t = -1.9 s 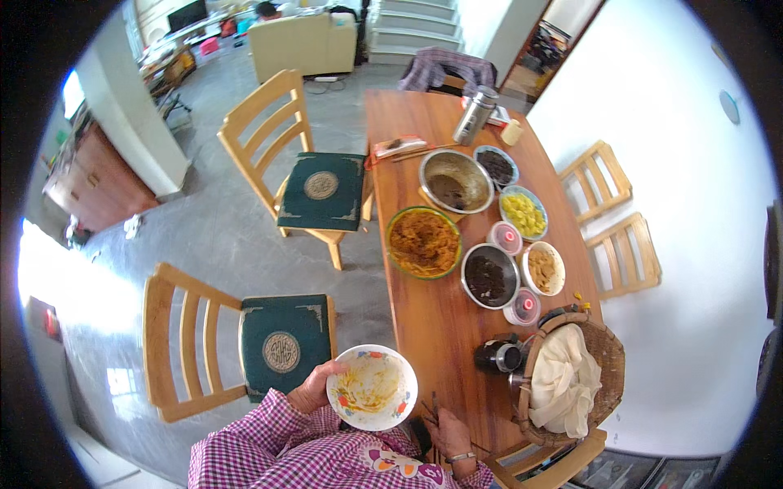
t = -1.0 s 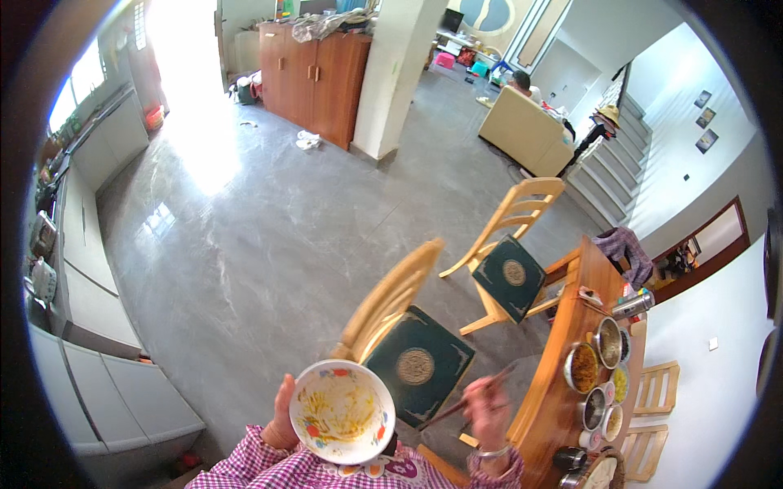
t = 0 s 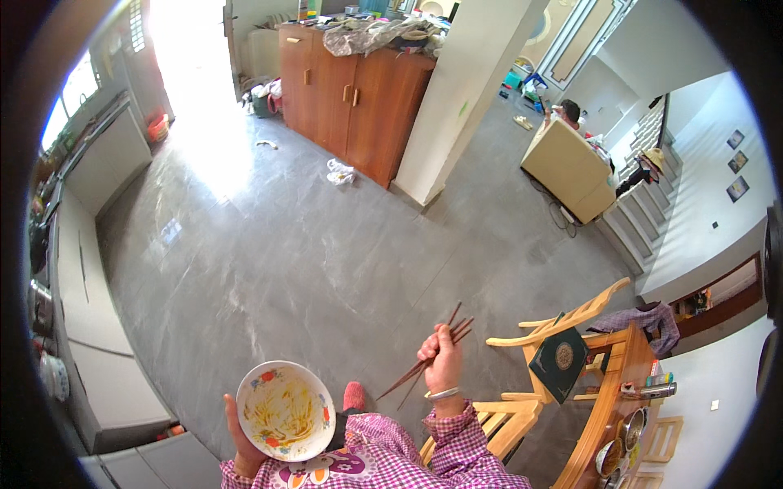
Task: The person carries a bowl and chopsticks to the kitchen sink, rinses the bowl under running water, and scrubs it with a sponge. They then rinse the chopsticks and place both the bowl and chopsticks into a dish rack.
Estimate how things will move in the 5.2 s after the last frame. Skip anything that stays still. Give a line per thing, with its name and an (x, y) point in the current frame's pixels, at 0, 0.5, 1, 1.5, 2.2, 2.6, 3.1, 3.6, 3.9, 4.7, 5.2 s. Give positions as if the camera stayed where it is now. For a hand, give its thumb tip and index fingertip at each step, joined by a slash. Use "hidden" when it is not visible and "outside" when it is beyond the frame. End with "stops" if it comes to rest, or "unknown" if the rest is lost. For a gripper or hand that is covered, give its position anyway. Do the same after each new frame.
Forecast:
white bowl with colorful floral pattern: (285, 411) (204, 292) (176, 193) (142, 156) (125, 130) (115, 128) (103, 128) (102, 123) (97, 124) (108, 136) (111, 142)
bunch of dark wooden chopsticks: (428, 357) (278, 247) (261, 170) (201, 134) (168, 118) (146, 105) (129, 102) (122, 98) (121, 90) (118, 95) (110, 101)
left hand: (226, 395)/(270, 379) (162, 271)/(198, 265) (149, 188)/(176, 184) (119, 162)/(139, 156) (110, 136)/(121, 132) (103, 133)/(110, 132) (93, 133)/(100, 131) (93, 126)/(99, 126) (91, 126)/(94, 127) (105, 136)/(106, 140) (108, 142)/(110, 144)
right hand: (446, 326)/(437, 330) (279, 222)/(277, 241) (260, 155)/(266, 163) (201, 127)/(203, 130) (169, 112)/(170, 114) (149, 98)/(149, 100) (133, 94)/(133, 98) (125, 90)/(125, 93) (124, 82)/(124, 86) (120, 87)/(120, 91) (113, 96)/(112, 98)

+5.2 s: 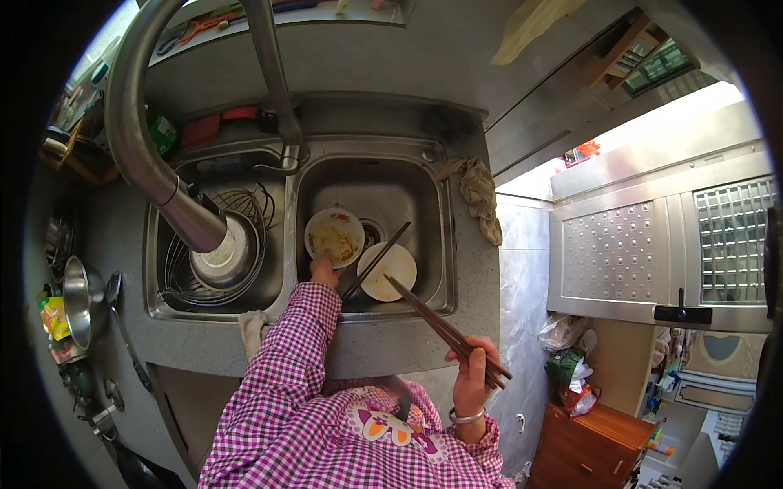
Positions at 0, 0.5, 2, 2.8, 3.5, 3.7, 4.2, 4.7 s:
bunch of dark wooden chopsticks: (450, 334) (391, 292) (314, 280) (286, 310) (284, 295) (284, 294) (328, 275) (361, 260)
pair of dark chopsticks: (377, 259) (377, 259) (371, 281) (331, 278) (297, 276) (304, 280) hidden hidden
curved steel faucet spout: (128, 67) (128, 67) (128, 67) (136, 73) outside stops
left hand: (326, 248)/(331, 251) (381, 291)/(403, 302) (325, 300)/(330, 302) (303, 330)/(306, 325) (289, 316)/(298, 312) (293, 320)/(298, 313) (333, 286)/(336, 281) (365, 258)/(370, 267)
right hand: (479, 350)/(469, 343) (393, 332)/(390, 318) (373, 291)/(370, 287) (190, 243)/(187, 174) (328, 186)/(324, 182) (256, 183)/(270, 155) (273, 218)/(277, 187) (474, 210)/(481, 198)

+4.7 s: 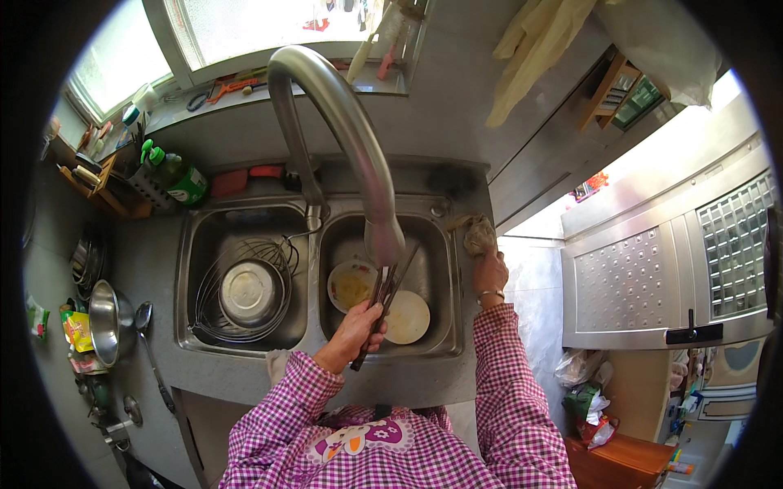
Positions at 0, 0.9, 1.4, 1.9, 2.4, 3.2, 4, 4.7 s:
bunch of dark wooden chopsticks: (377, 308) (380, 331) (364, 307) (365, 317) (355, 317) (367, 339) (362, 336) (365, 322)
brownish dishcloth: (480, 236) (393, 273) (377, 301) (369, 299) (411, 293) hidden hidden (397, 319)
left hand: (380, 306)/(384, 314) (387, 327)/(385, 340) (375, 313)/(378, 313) (375, 319)/(375, 327) (360, 328)/(360, 331) (371, 338)/(368, 350) (372, 315)/(368, 330) (371, 316)/(371, 323)
right hand: (480, 259)/(486, 247) (397, 258)/(400, 256) (386, 293)/(383, 275) (371, 285)/(373, 278) (411, 279)/(410, 262) (374, 269)/(381, 264) (359, 278)/(367, 269) (376, 287)/(376, 289)

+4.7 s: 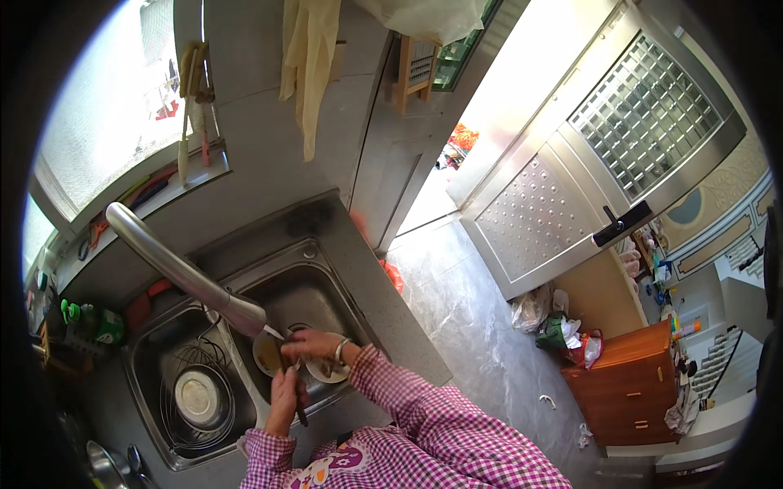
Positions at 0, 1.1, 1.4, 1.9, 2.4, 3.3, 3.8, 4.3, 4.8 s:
bunch of dark wooden chopsticks: (292, 379) (267, 367) (291, 368) (296, 380) (294, 388) (297, 354) (288, 358) (278, 355) (280, 380)
brownish dishcloth: (321, 363) (305, 352) (303, 366) (312, 361) (307, 344) hidden hidden hidden (330, 322)
left hand: (294, 372)/(299, 378) (273, 375)/(280, 384) (301, 381)/(303, 388) (309, 401)/(307, 405) (303, 394)/(305, 408) (289, 325)/(291, 335) (251, 302)/(251, 304) (227, 305)/(238, 312) (275, 392)/(273, 398)
right hand: (288, 345)/(291, 346) (289, 351)/(288, 343) (277, 347)/(282, 342) (290, 344)/(294, 338) (289, 329)/(294, 322) (298, 372)/(301, 362) (316, 396)/(317, 385) (310, 383)/(308, 368) (305, 356)/(303, 349)

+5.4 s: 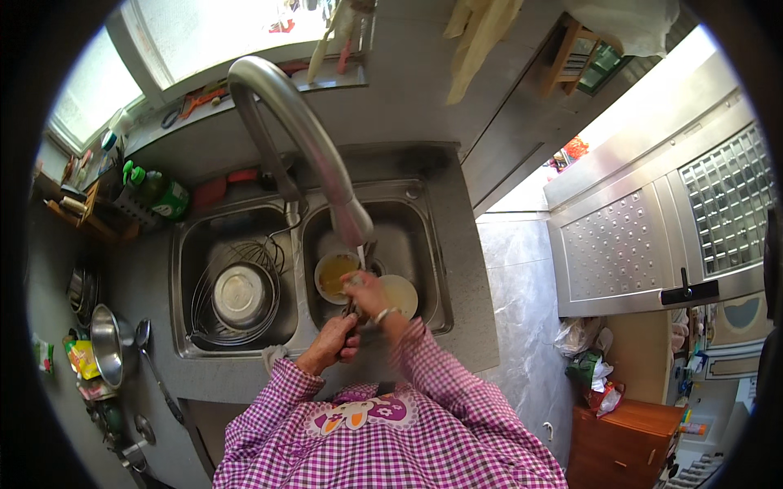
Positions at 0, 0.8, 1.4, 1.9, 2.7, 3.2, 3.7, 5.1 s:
bunch of dark wooden chopsticks: (351, 312) (348, 309) (358, 328) (381, 298) (361, 285) (345, 306) (363, 306) (380, 264)
brownish dishcloth: (397, 271) (382, 276) (371, 274) (381, 283) (394, 297) (379, 266) (375, 280) (414, 309)
left hand: (354, 315)/(355, 330) (337, 340)/(339, 361) (383, 282)/(379, 287) (378, 226)/(379, 225) (356, 274)/(348, 273) (345, 327)/(346, 337) (366, 325)/(365, 332) (387, 278)/(386, 293)
right hand: (345, 284)/(344, 279) (375, 253)/(378, 258) (376, 239)/(373, 255) (371, 298)/(378, 284) (387, 298)/(386, 290) (381, 269)/(372, 257) (365, 270)/(366, 264) (407, 274)/(402, 268)

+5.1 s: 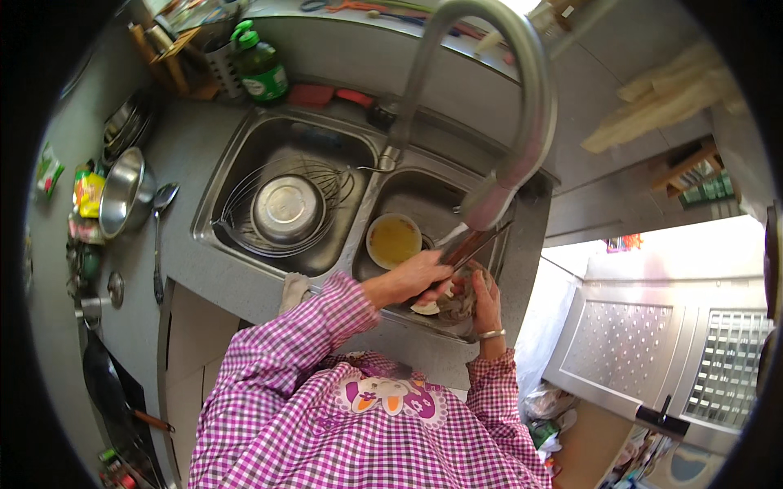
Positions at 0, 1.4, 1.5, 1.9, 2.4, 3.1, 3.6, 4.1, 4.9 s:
bunch of dark wooden chopsticks: (460, 253) (463, 237) (457, 241) (448, 238) (455, 249) (379, 224) (148, 62) (189, 27) hidden
brownish dishcloth: (456, 308) (473, 243) (460, 251) (426, 258) (418, 283) (436, 290) (434, 316) (416, 318) (406, 316)
plain cream bowl: (428, 300) (428, 300) (428, 300) (428, 300) (428, 300) (428, 300) (426, 286) stops
left hand: (460, 269)/(451, 282) (446, 247)/(438, 240) (439, 245)/(434, 237) (461, 209)/(452, 214) (467, 249)/(457, 245) (401, 236)/(397, 237) (170, 41)/(173, 43) (214, 33)/(207, 37) (380, 268)/(377, 265)
right hand: (469, 273)/(464, 265) (488, 227)/(486, 228) (482, 234)/(478, 235) (443, 246)/(435, 240) (435, 250)/(422, 243) (444, 263)/(439, 265) (444, 289)/(441, 291) (431, 293)/(427, 292) (409, 305)/(420, 285)

